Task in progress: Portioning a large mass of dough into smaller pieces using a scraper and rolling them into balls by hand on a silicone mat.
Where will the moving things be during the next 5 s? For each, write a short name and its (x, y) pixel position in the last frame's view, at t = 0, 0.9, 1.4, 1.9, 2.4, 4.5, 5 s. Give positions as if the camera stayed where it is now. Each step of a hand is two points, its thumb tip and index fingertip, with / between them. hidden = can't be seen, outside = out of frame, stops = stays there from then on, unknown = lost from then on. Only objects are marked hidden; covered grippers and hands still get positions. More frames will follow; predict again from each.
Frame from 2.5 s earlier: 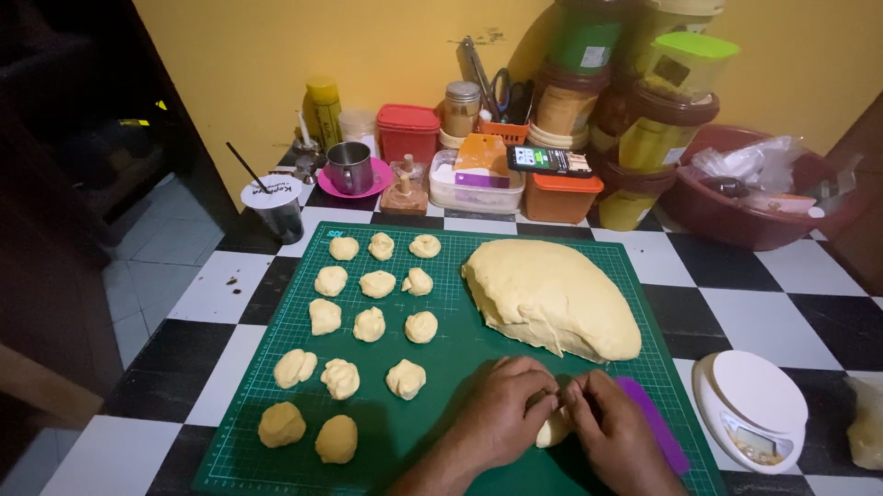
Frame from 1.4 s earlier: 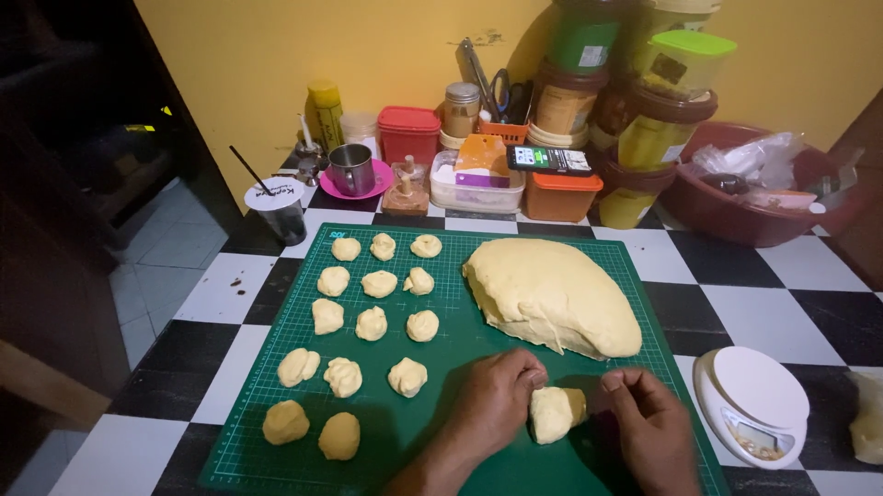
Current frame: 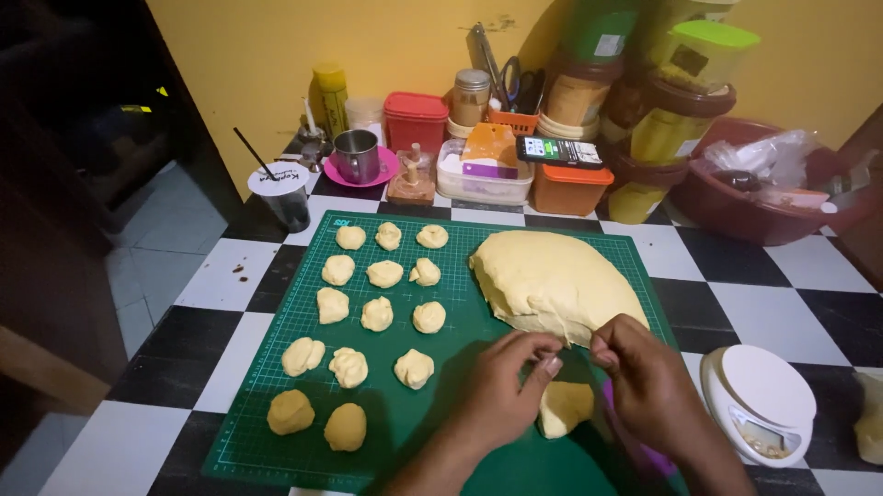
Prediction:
left hand: (553, 359)/(560, 342) (543, 373)/(556, 369) (541, 373)/(554, 362) (562, 385)/(564, 384) (530, 376)/(551, 377) (587, 453)/(580, 385) (586, 442)/(572, 387)
right hand: (613, 356)/(610, 373) (568, 385)/(584, 399) (577, 383)/(579, 391) (573, 370)/(580, 386) (598, 353)/(599, 376) unknown

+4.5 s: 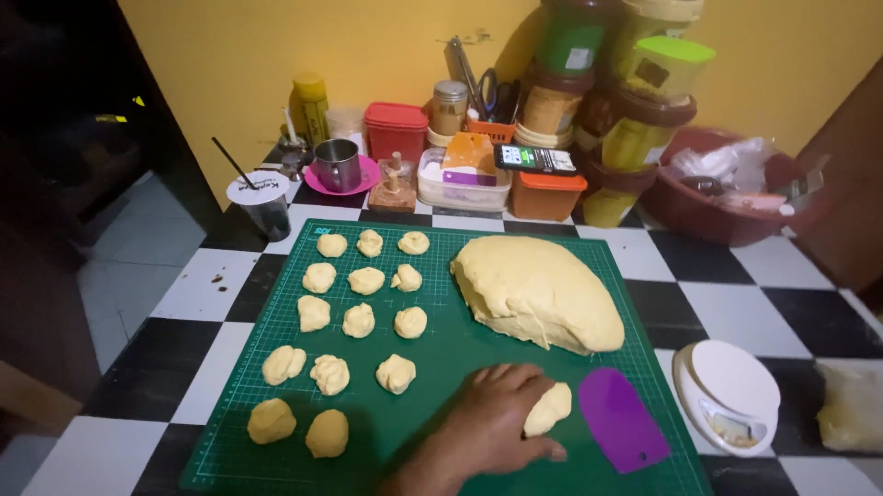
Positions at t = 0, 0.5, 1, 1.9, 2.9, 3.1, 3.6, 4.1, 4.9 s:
purple plastic dough scraper: (622, 419) (622, 419) (622, 419) (585, 407) (579, 332) (583, 338) (576, 344) (572, 345) (547, 358)
squarish dough piece: (546, 409) (547, 401) (544, 398) (528, 396) (493, 384) (486, 410) (449, 447) (425, 435) (412, 435)
left hand: (560, 445)/(553, 381) (558, 434)/(545, 383) (558, 427)/(549, 378) (538, 418)/(535, 372) (507, 401)/(505, 380) (505, 429)/(493, 407) (454, 466)/(464, 416) (437, 476)/(438, 410) (425, 478)/(416, 416)

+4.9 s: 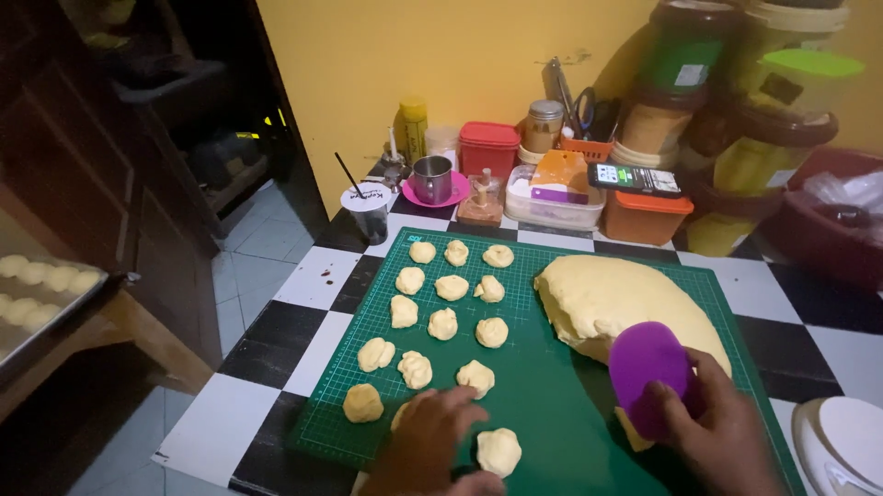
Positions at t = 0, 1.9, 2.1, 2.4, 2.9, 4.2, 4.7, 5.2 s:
purple plastic dough scraper: (650, 379) hidden hidden (713, 438) stops
round dough ball: (422, 252) (430, 238) (516, 263) (596, 324) (581, 333) (569, 344) (584, 352) (596, 370)
left hand: (501, 484)/(495, 422) (435, 247)/(428, 231) (517, 283)/(522, 233) (598, 368)/(602, 282) (581, 357)/(579, 322) (557, 340)/(559, 333) (554, 377)/(598, 369) (585, 408)/(613, 391)

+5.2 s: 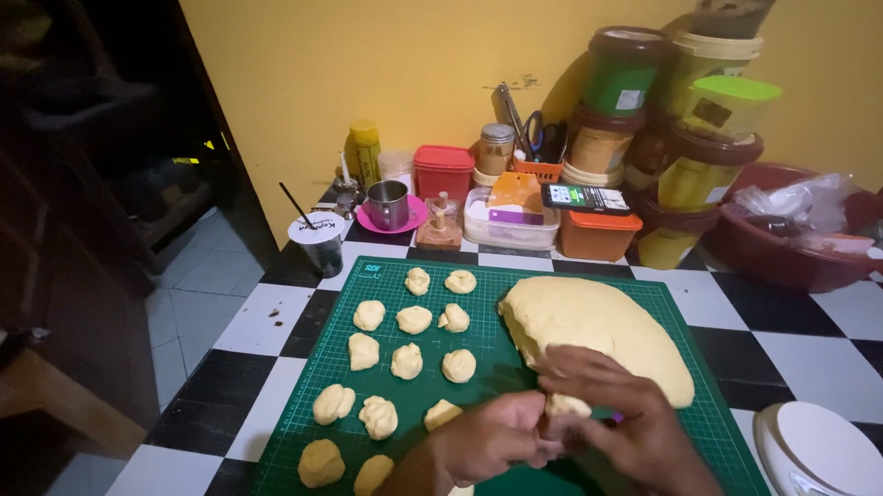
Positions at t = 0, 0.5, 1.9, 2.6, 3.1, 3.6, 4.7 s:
round dough ball: (567, 408) (550, 377) (543, 380) (539, 384) (549, 386) (584, 419) (584, 417)
left hand: (559, 448)/(584, 424) (571, 380)/(583, 379) (541, 377)/(551, 368) (559, 382)/(560, 364) (578, 394)/(562, 367) (613, 420)/(602, 401) (608, 415)/(614, 405)
right hand: (557, 417)/(541, 378) (567, 378)/(537, 355) (588, 379)/(595, 311) outside/(843, 488) outside (658, 488)/(681, 419) (601, 453)/(627, 407)

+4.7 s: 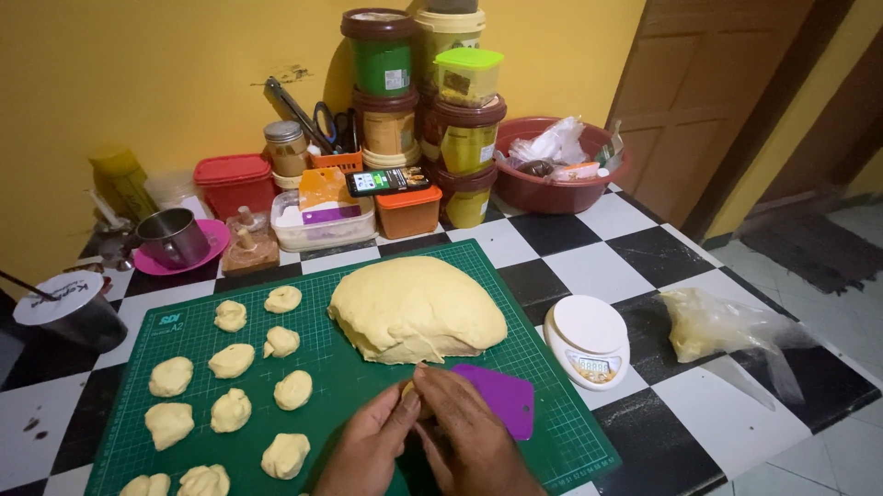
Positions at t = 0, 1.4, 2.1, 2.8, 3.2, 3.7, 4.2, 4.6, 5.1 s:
purple plastic dough scraper: (497, 401) (481, 398) (473, 472) (412, 412) (463, 383) (532, 405) stops
round dough ball: (410, 394) (588, 313) stops
small dough offcut: hidden (431, 424) (429, 436) (423, 441) (418, 445) (423, 440) (428, 436) (431, 439) (421, 421)
tiny dough bit: hidden hidden hidden hidden (392, 427) (431, 413) (526, 366) (587, 303) (593, 302)
left hand: (419, 386)/(433, 371) (433, 445)/(436, 418) (425, 448)/(420, 423) (397, 464)/(402, 439) (400, 440)/(391, 430) (431, 445)/(423, 417) (452, 445)/(438, 411) (444, 472)/(441, 426) (449, 473)/(442, 430)
right hand: (413, 427)/(418, 377) (474, 435)/(479, 373) (480, 472)/(471, 450) (410, 440)/(417, 394) (456, 359)/(475, 323) (434, 419)/(426, 412) (538, 358)/(532, 350) (597, 310)/(586, 299) (607, 306)/(603, 283)

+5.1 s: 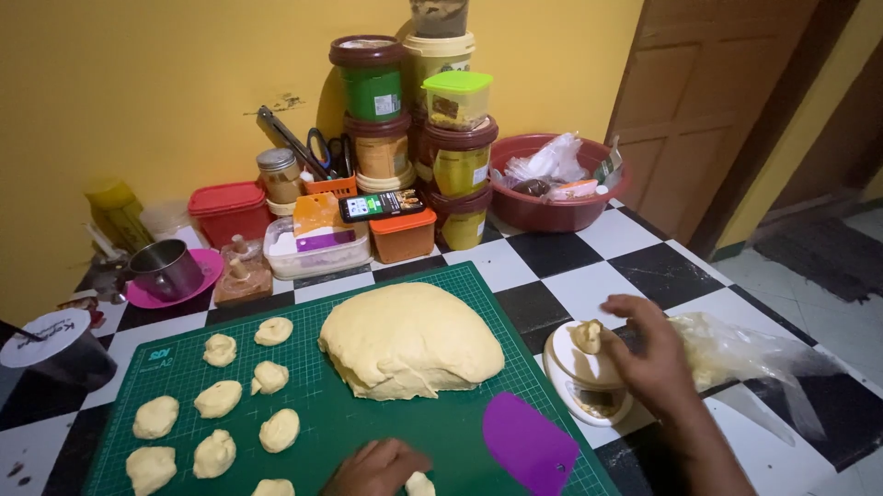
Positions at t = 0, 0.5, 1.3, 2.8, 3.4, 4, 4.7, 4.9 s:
purple plastic dough scraper: (530, 442) (530, 442) (530, 442) (515, 491) (478, 436) (534, 429) stops
small dough offcut: (419, 485) (419, 485) (419, 485) (419, 485) (419, 485) (413, 449) (414, 451) (414, 443)
tiny dough bit: (592, 329) (592, 329) (590, 329) outside (589, 331) stops
left hand: outside/(437, 469) outside/(441, 482) (427, 479)/(412, 428) outside outside (426, 464)/(411, 443) (440, 480)/(423, 448) (418, 448)/(416, 441)
right hand: (606, 334)/(601, 309) (712, 323)/(714, 309) (604, 328)/(604, 304) outside/(521, 479) (473, 434)/(473, 382) outside (615, 324)/(605, 301) (717, 319)/(717, 305)

